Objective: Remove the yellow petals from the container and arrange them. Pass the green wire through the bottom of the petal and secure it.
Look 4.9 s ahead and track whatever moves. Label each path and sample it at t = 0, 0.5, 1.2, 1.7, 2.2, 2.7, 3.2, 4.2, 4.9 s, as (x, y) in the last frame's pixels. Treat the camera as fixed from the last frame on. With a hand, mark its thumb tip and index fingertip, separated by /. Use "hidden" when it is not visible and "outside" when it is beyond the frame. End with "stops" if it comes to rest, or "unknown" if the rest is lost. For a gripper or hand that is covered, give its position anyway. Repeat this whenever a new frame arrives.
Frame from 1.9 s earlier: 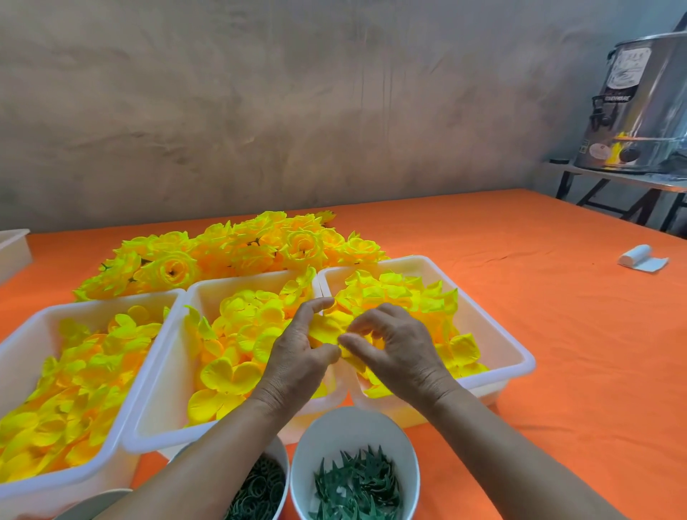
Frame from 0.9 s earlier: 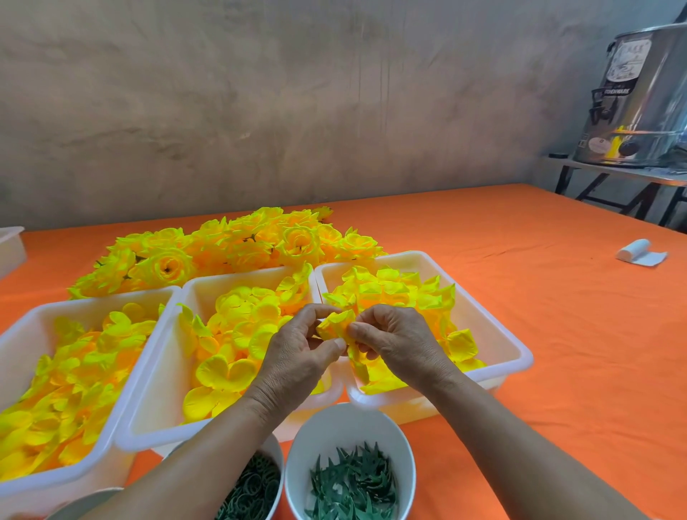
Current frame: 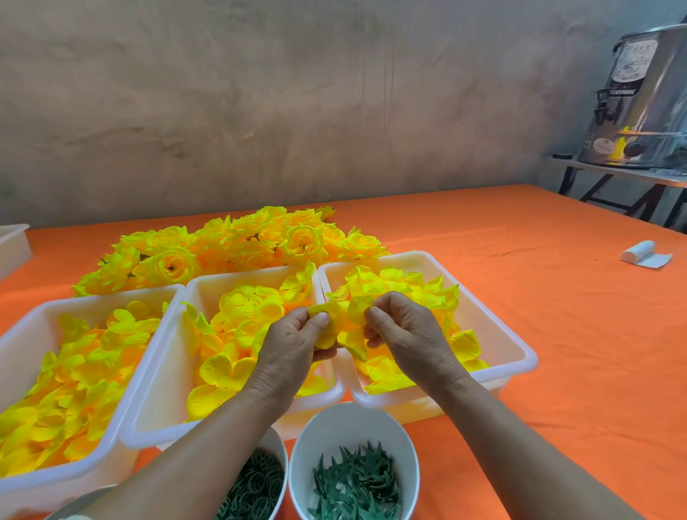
yellow fabric petal stack: (332, 324) (327, 319) (289, 316) (374, 358) hidden hidden hidden hidden hidden
large yellow fabric petal: hidden (358, 309) (425, 284) (433, 285) (351, 322) (352, 339) (393, 304) hidden hidden
left hand: (324, 313)/(336, 318) (341, 322)/(325, 316) (299, 313)/(278, 307) (367, 338)/(357, 319) (369, 328)/(360, 321) (343, 327)/(348, 322) (316, 303)/(331, 319) (88, 366)/(97, 372) outside
right hand: (369, 311)/(368, 322) (366, 312)/(371, 321) (436, 280)/(429, 284) (446, 279)/(439, 282) (358, 340)/(359, 335) (371, 319)/(376, 324) (414, 291)/(411, 301) (390, 317)/(372, 304) (262, 411)/(251, 417)

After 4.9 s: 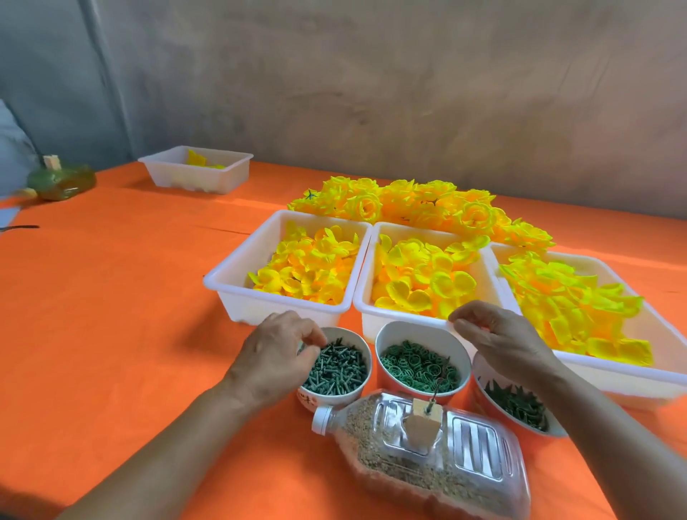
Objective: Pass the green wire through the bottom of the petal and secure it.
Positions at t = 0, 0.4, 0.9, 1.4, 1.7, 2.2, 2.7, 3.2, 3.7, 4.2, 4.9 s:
left hand: (315, 347)/(325, 343) (330, 360)/(340, 352) (341, 349)/(345, 351) (481, 354)/(456, 337) (454, 344)/(454, 338) (461, 357)/(459, 348) (482, 359)/(469, 345) (475, 359)/(466, 345) (466, 355)/(464, 343) stops

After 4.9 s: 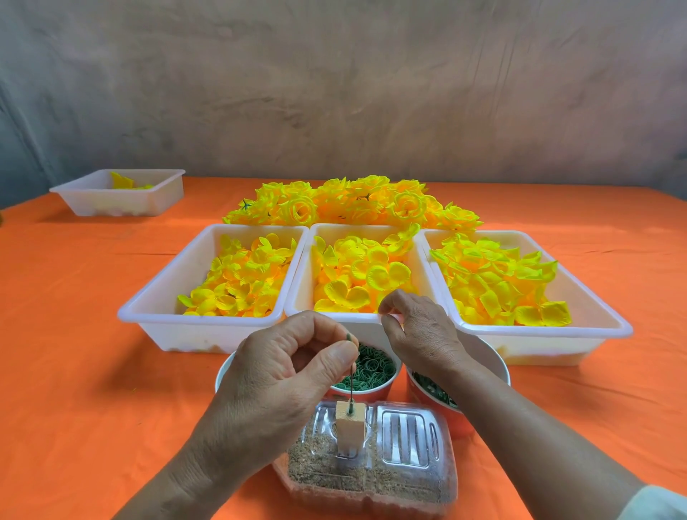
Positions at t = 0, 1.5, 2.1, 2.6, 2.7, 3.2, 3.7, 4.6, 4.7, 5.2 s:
small green plastic stem: (349, 339) (349, 341) (350, 346) (351, 345) (352, 349) (352, 389) (353, 404) stops
left hand: (355, 351)/(358, 344) (352, 345)/(354, 343) (344, 351)/(349, 353) (351, 353)/(353, 356) (357, 358)/(353, 359) (353, 396)/(346, 404) (342, 386)/(351, 370) (252, 335)/(260, 311) (253, 335)/(260, 312) (255, 316)/(261, 311)

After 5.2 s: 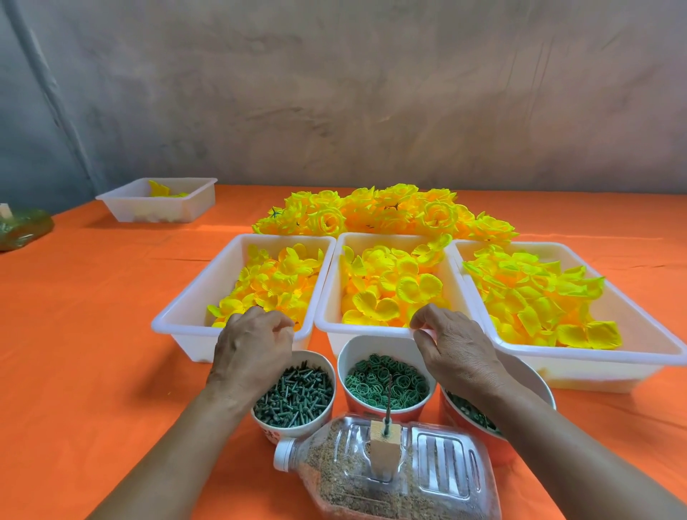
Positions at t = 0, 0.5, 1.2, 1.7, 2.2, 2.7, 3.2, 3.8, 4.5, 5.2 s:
yellow four-lobed petal: hidden hidden (253, 271) (315, 299) (364, 327) (382, 362) (385, 377) (385, 376) (385, 413) (384, 425)
left hand: (285, 327)/(290, 322) (282, 296)/(273, 289) (246, 278)/(253, 274) (298, 294)/(315, 288) (340, 301)/(346, 308) (377, 357)/(362, 324) (392, 380)/(368, 336) (391, 378)/(367, 333) (381, 414)/(371, 371) (377, 423)/(374, 395)
right hand: (414, 326)/(410, 321) (414, 326)/(411, 321) (415, 325)/(411, 320) (387, 293)/(388, 289) (362, 305)/(369, 275) (381, 337)/(383, 306) (387, 354)/(386, 325) (399, 362)/(390, 325) (384, 388)/(390, 358) (388, 402)/(387, 381)

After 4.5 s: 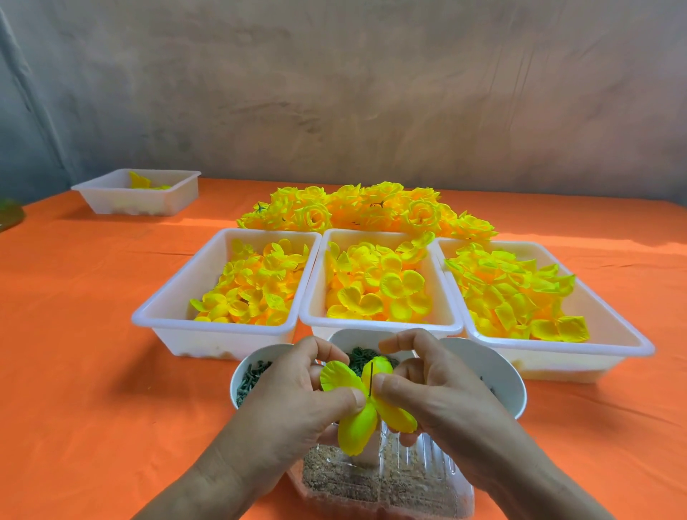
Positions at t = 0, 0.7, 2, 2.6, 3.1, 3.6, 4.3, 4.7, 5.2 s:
yellow four-lobed petal: (367, 401) (366, 414) hidden hidden (364, 415) stops
small green plastic ring: hidden hidden hidden hidden (380, 347) (372, 361) (365, 366) stops
left hand: (363, 401)/(354, 361) (360, 412)/(357, 385) unknown
right hand: (367, 377)/(372, 348) (370, 391)/(370, 371) unknown

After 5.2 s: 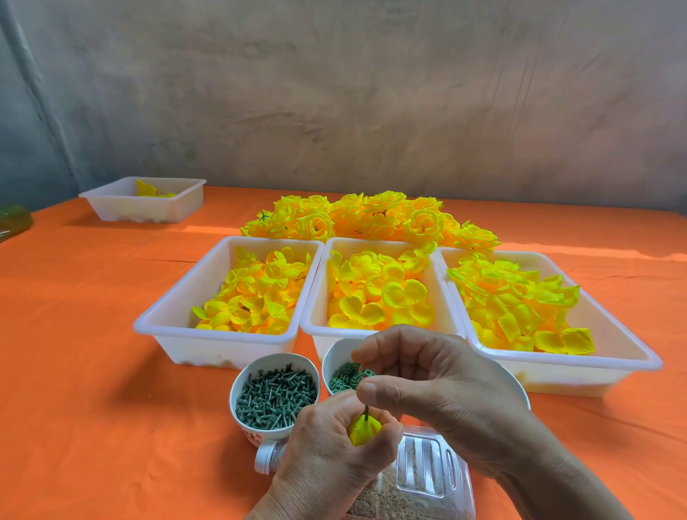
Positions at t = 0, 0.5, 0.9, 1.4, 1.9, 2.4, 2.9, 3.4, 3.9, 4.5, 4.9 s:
yellow four-lobed petal: (365, 429) (365, 428) (359, 431) (359, 430) (359, 432) (369, 438) (368, 441) (363, 445) (367, 446) (355, 437) (354, 439)
small green plastic ring: (366, 376) (364, 381) (368, 409) (366, 413) (366, 418) (369, 419) (370, 418) (369, 423) (369, 425) stops
left hand: (400, 430)/(392, 437) (398, 426)/(390, 420) (403, 433)/(405, 403) (401, 432)/(405, 401) (397, 438)/(393, 406) (354, 436)/(363, 390) (370, 423)/(362, 419) (368, 422)/(357, 424) (357, 432)/(373, 390) (394, 423)/(406, 411) (394, 430)/(408, 416)
right hand: (357, 401)/(348, 362) (355, 406)/(349, 376) (360, 437)/(354, 405) (363, 429)/(355, 409) (361, 435)/(366, 421) (383, 410)/(370, 403) (371, 421)/(370, 421) (372, 424)/(371, 425) (393, 399)/(380, 384) (401, 402)/(385, 398) (400, 403)/(384, 399)

